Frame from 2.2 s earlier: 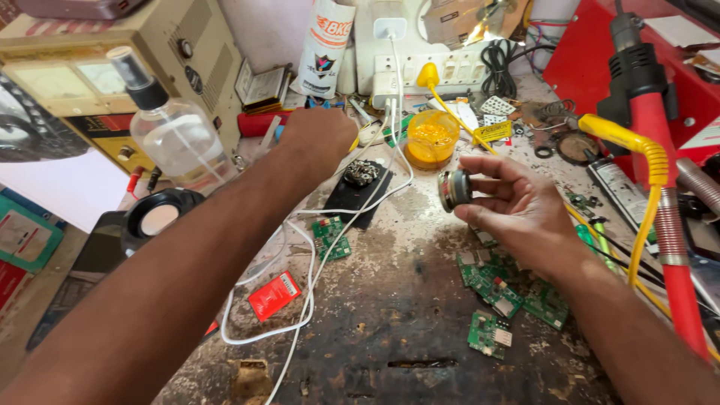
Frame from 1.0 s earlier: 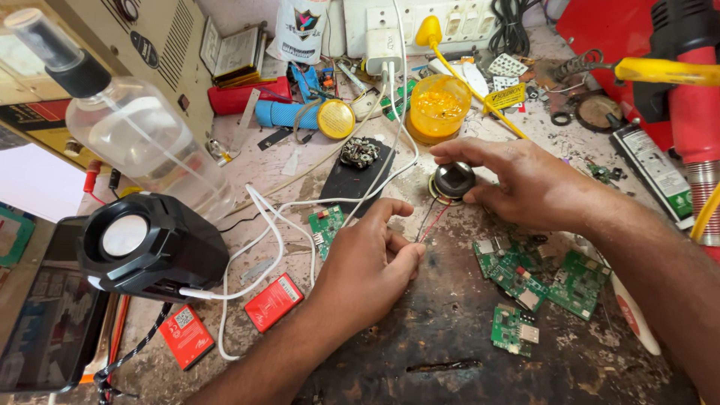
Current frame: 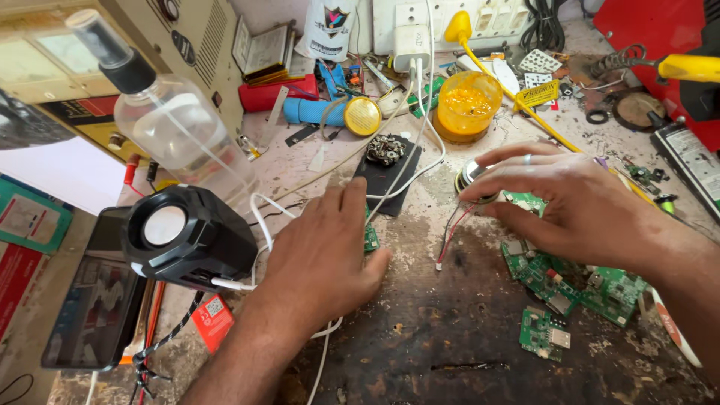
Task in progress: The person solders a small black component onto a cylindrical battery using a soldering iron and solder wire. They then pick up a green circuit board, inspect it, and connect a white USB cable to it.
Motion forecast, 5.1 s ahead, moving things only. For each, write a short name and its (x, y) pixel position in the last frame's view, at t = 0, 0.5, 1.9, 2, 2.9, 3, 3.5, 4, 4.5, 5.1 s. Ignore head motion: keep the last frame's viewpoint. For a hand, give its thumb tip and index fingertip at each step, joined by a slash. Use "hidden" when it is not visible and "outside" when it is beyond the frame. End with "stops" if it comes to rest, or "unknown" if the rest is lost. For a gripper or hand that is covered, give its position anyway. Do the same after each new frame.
green circuit board: (370, 237) (405, 254) (430, 220) (432, 233) (429, 197) (434, 206) (437, 210) (431, 204) (435, 208) (450, 206)
purple cylindrical battery: hidden hidden (600, 173) (602, 148) (524, 217) (523, 219) (493, 238) (518, 228) hidden hidden
left hand: (385, 258)/(353, 184) (411, 251)/(405, 183) (422, 200)/(429, 211) (426, 207)/(429, 210) (465, 219)/(465, 211) (467, 218)/(469, 211) (466, 227)/(467, 213) (444, 223)/(442, 175) (438, 211)/(440, 189) (439, 213)/(444, 174)
right hand: (488, 219)/(462, 197) (514, 183)/(495, 163) (594, 190)/(592, 145) (592, 174)/(592, 131) (515, 209)/(529, 211) (513, 211)/(528, 209) (479, 220)/(468, 203) (492, 201)/(480, 186) (491, 201)/(483, 188) (484, 203)/(476, 192)

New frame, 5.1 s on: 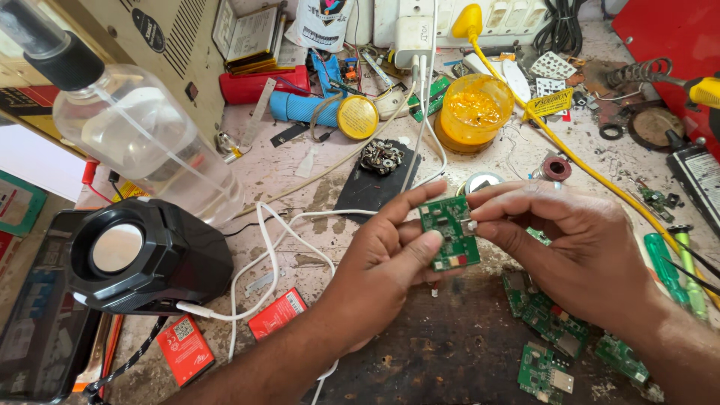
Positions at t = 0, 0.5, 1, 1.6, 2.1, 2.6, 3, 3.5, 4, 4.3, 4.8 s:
green circuit board: (449, 232) (420, 215) (424, 219) (430, 221) (466, 207) (462, 215) (462, 213) (462, 212) (461, 215) (459, 211) (483, 264)
purple cylindrical battery: hidden hidden hidden hidden hidden (521, 253) hidden hidden hidden hidden (544, 286)
left hand: (436, 240)/(443, 193) (424, 227)/(407, 177) (430, 228)/(422, 179) (443, 241)/(427, 209) (447, 242)/(439, 214) (441, 234)/(440, 215) (439, 236)/(440, 217) (439, 235)/(440, 216) (440, 236)/(440, 218) (442, 232)/(443, 216) (455, 283)/(473, 263)
right hand: (487, 231)/(478, 217) (476, 237)/(472, 221) (481, 231)/(477, 220) (482, 231)/(479, 218) (480, 238)/(479, 224) (470, 241)/(473, 228) (471, 239)/(474, 230) (466, 238)/(470, 230) (462, 244)/(467, 234) (462, 239)/(464, 227) (542, 198)/(537, 180)

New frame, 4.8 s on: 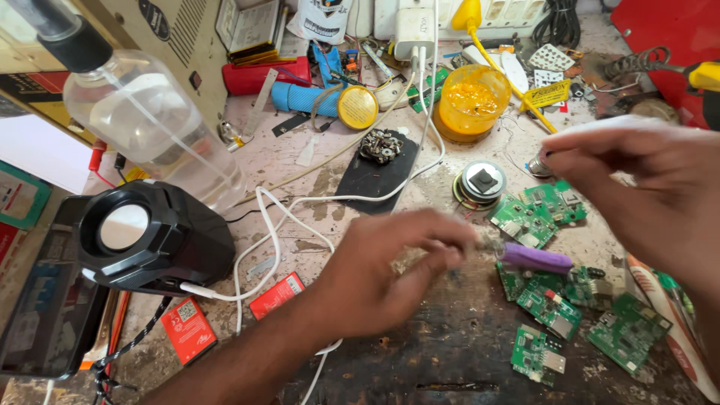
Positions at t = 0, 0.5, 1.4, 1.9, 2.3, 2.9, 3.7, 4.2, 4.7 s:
green circuit board: (478, 240) (521, 274) (434, 207) (432, 206) (432, 203) (432, 202) (439, 201) (460, 193) (466, 206)
left hand: (451, 259)/(468, 238) (473, 286)/(487, 258) (414, 217)/(414, 193) (416, 215)/(425, 187) (417, 216)/(427, 184) (421, 215)/(432, 187) (425, 214)/(440, 185) (416, 207)/(427, 176) (435, 228)/(436, 196)
right hand: (537, 177)/(532, 160) (456, 241)/(439, 223) (456, 199)/(457, 183) (441, 211)/(446, 196) (444, 214)/(445, 202) (445, 212)/(446, 201) (450, 213)/(450, 203) (491, 199)/(483, 168) (503, 207)/(494, 192)

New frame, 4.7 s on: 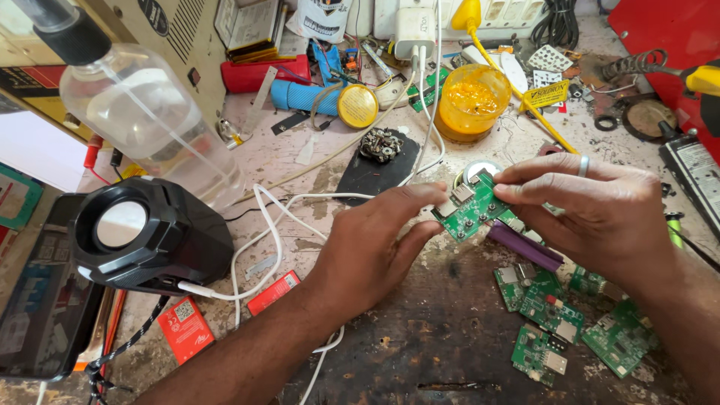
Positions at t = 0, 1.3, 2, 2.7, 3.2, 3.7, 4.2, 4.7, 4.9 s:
green circuit board: (470, 207) (471, 205) (460, 202) (461, 207) (458, 201) stops
left hand: (439, 228)/(440, 196) (427, 223)/(431, 216) (420, 209)/(424, 193) (419, 212)/(423, 200) (419, 207)/(423, 186) (422, 206)/(432, 175) stops
right hand: (507, 209)/(498, 193) (512, 207)/(502, 189) (500, 208)/(492, 191) (503, 212)/(495, 200) (498, 203)/(488, 191) (494, 194)/(484, 186) stops

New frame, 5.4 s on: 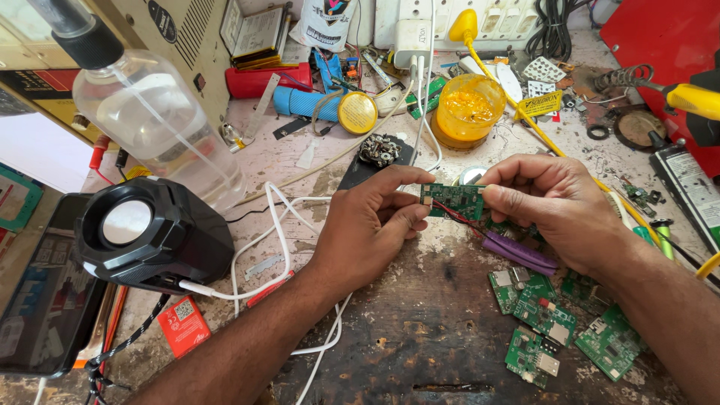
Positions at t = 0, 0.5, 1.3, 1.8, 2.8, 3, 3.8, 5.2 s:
left hand: (421, 210)/(430, 181) (421, 210)/(430, 181) (422, 212)/(430, 182) (428, 218)/(425, 186) (433, 231)/(426, 164) stops
right hand: (491, 196)/(481, 191) (489, 196)/(480, 190) (489, 194)/(481, 192) (491, 198)/(483, 184) (507, 218)/(473, 174) (510, 219)/(475, 176) (483, 210)/(465, 174) (483, 215)/(467, 168)

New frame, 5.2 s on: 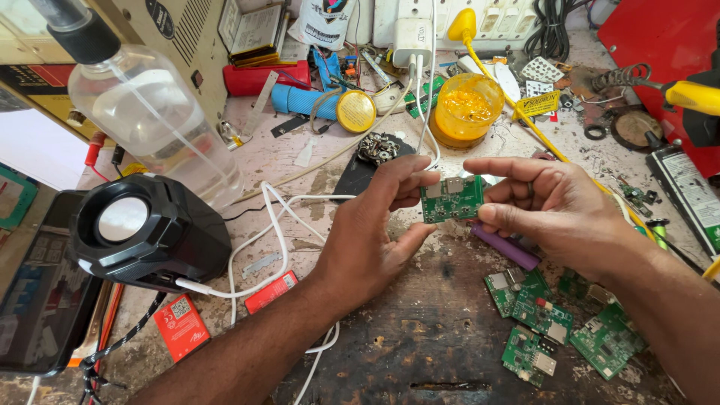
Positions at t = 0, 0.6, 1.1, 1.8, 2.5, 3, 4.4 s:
green circuit board: (452, 199) (452, 198) (451, 198) (445, 204) (437, 201) (440, 208) (431, 190)
left hand: (432, 229)/(424, 159) (431, 231)/(425, 160) (433, 234)/(431, 164) (441, 235)/(438, 167) (442, 229)/(425, 182) (445, 234)/(443, 173) (458, 212)/(452, 195)
right hand: (482, 215)/(466, 167) (481, 215)/(467, 166) (479, 213)/(468, 161) (472, 219)/(464, 165) (677, 274)/(661, 236) (687, 255)/(675, 236) (496, 207)/(488, 181)

